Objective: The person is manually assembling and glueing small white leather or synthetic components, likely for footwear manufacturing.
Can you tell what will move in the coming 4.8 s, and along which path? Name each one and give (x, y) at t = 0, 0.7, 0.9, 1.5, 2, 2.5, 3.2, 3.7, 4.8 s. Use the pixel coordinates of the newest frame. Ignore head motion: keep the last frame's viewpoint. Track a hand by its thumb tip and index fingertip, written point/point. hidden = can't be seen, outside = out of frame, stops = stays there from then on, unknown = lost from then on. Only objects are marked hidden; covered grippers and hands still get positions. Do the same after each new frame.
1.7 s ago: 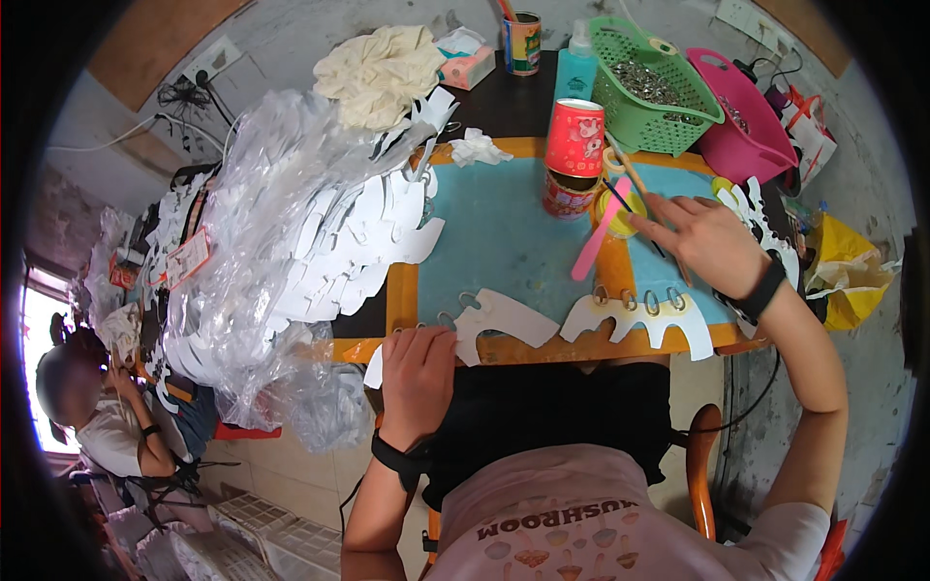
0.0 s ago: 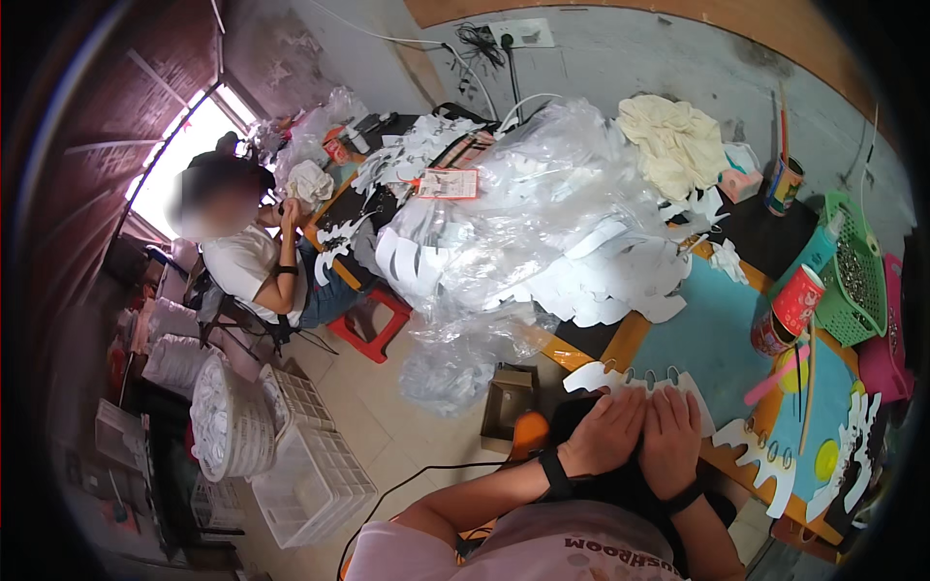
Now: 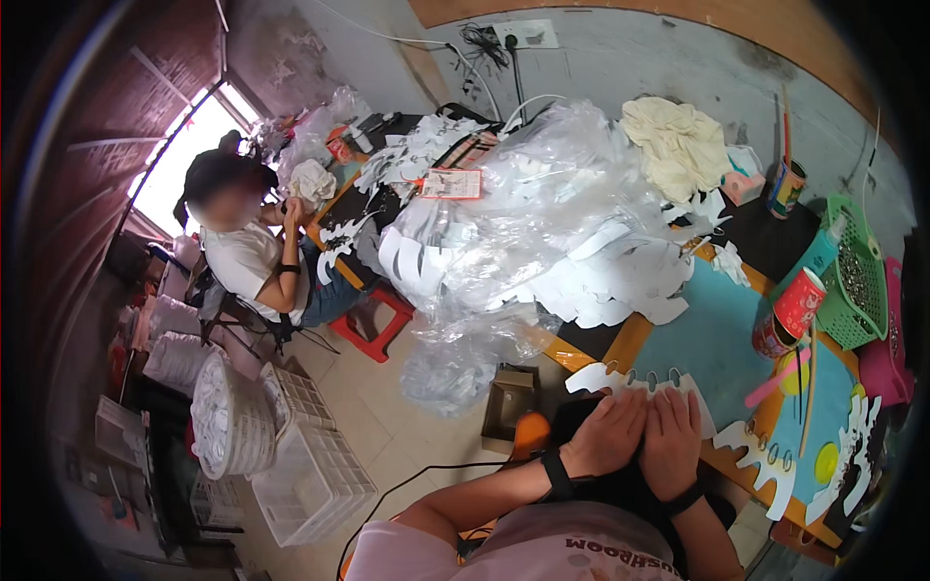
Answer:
left hand: (634, 429)/(642, 400) (640, 422)/(650, 391) (636, 421)/(648, 389) (634, 420)/(649, 388) (634, 431)/(644, 396) (635, 436)/(643, 408) (621, 445)/(638, 413) (589, 429)/(588, 425) (603, 413)/(605, 413)
right hand: (649, 429)/(653, 405) (660, 418)/(664, 387) (659, 420)/(659, 393) (657, 415)/(656, 393) (654, 424)/(660, 393) (656, 433)/(667, 398) (657, 435)/(660, 396) (629, 428)/(638, 388) (661, 424)/(688, 385)

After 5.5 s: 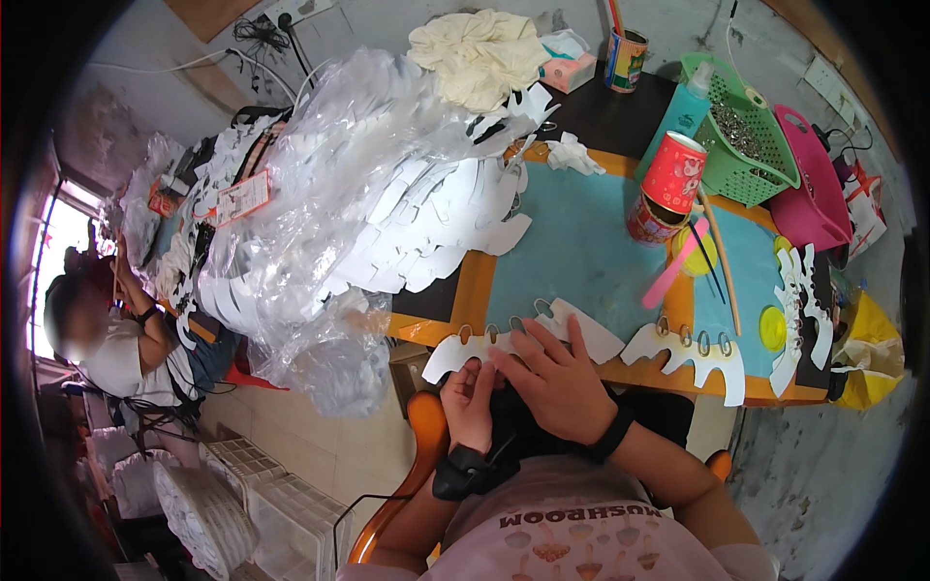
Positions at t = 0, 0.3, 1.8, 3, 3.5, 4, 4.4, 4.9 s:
white notched leather piece with metal loops: (516, 340) (516, 341) (511, 338) (488, 343) (558, 357) (569, 365) (565, 367) (579, 364)
thin blue glue brush: (708, 263) (708, 263) (706, 249) (753, 243) (710, 363) (689, 376) (684, 379) (699, 381)
left hand: (486, 367)/(487, 364) (488, 369)/(489, 362) (481, 354)/(471, 342) (505, 372)/(461, 326) (550, 399)/(516, 342) (550, 410)/(515, 354) (547, 412)/(510, 351) (559, 412)/(525, 360)
right hand: (523, 380)/(502, 342) (505, 387)/(479, 344) (724, 270)/(715, 263) (768, 251)/(774, 237) (756, 352)/(761, 339) (726, 367)/(734, 357) (711, 373)/(722, 365) (729, 376)/(744, 367)

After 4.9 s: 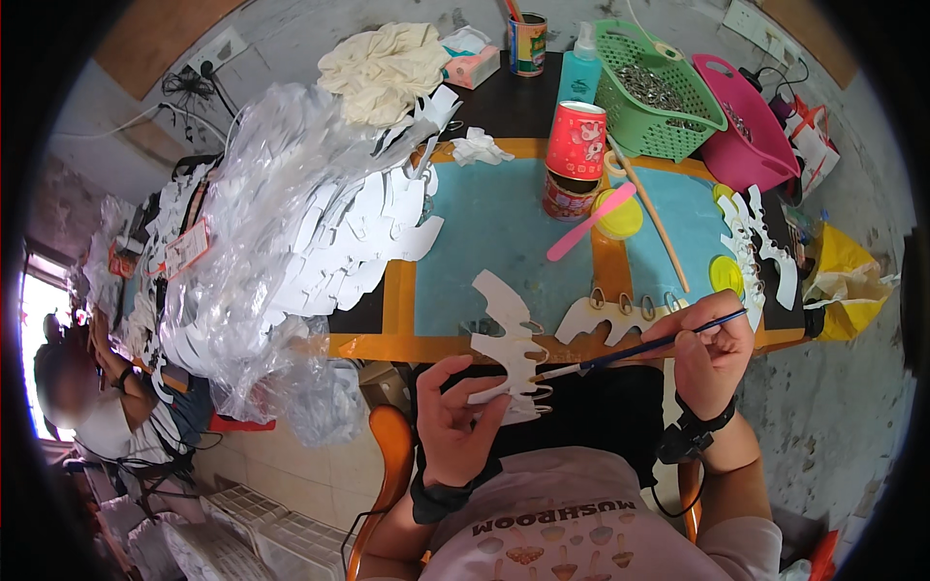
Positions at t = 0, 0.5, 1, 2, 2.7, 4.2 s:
white notched leather piece with metal loops: (513, 352) (543, 366) (547, 376) (495, 361) (496, 361) (480, 353)
thin blue glue brush: (639, 347) (627, 354) (572, 356) (631, 328) (612, 349) (671, 309)
left hand: (503, 403)/(455, 356) (522, 412)/(498, 373) (525, 413)/(514, 374) (487, 408)/(456, 355) (488, 413)/(453, 361) (476, 405)/(443, 357)
right hand: (673, 336)/(687, 323) (649, 338)/(652, 314) (578, 365)/(564, 355) (666, 318)/(671, 308) (651, 333)/(655, 330) (709, 301)/(713, 305)

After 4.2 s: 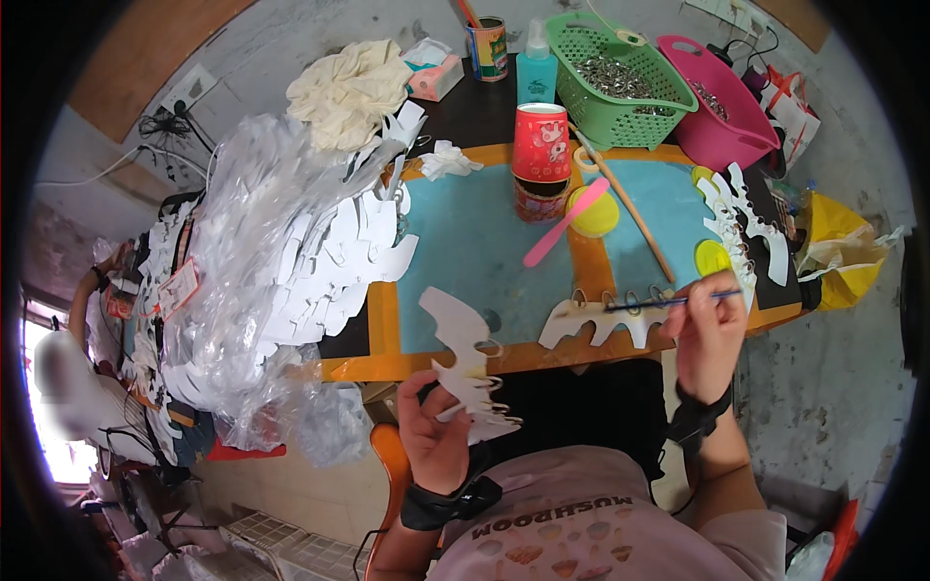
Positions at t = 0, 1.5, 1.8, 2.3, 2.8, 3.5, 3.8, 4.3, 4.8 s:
white notched leather piece with metal loops: (468, 366) (445, 336) (450, 348) (446, 354) stops
thin blue glue brush: (654, 304) (623, 225) stops
left hand: (469, 417)/(431, 373) (442, 362)/(428, 355) (439, 329)/(440, 315) (445, 324)/(442, 319) (443, 321)/(424, 318) (434, 320)/(418, 305) (432, 343)/(437, 320) (433, 350)/(443, 324) (429, 356)/(427, 327)
right hand: (693, 291)/(698, 294) (474, 351)/(469, 337) (477, 343)/(470, 326) (471, 341)/(461, 310) (475, 345)/(457, 316) (468, 349)/(441, 289) (470, 350)/(445, 285) (470, 346)/(452, 288) (460, 347)/(436, 288)

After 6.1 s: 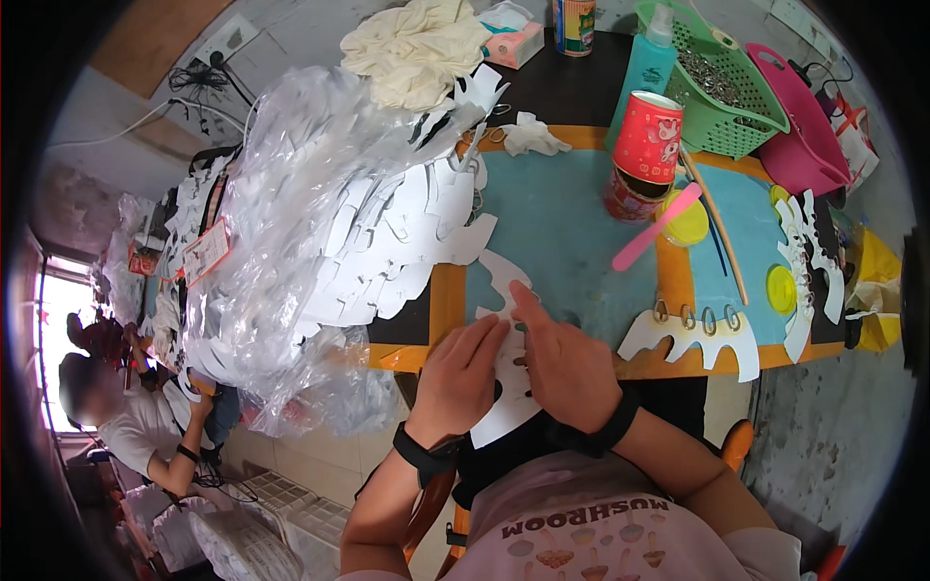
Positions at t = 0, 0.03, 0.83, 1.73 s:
left hand: (484, 362)/(502, 324) (484, 362)/(502, 324) (483, 360)/(506, 320) (500, 373)/(497, 330)
right hand: (530, 353)/(517, 284) (531, 353)/(517, 283) (531, 347)/(532, 275) (539, 340)/(544, 272)

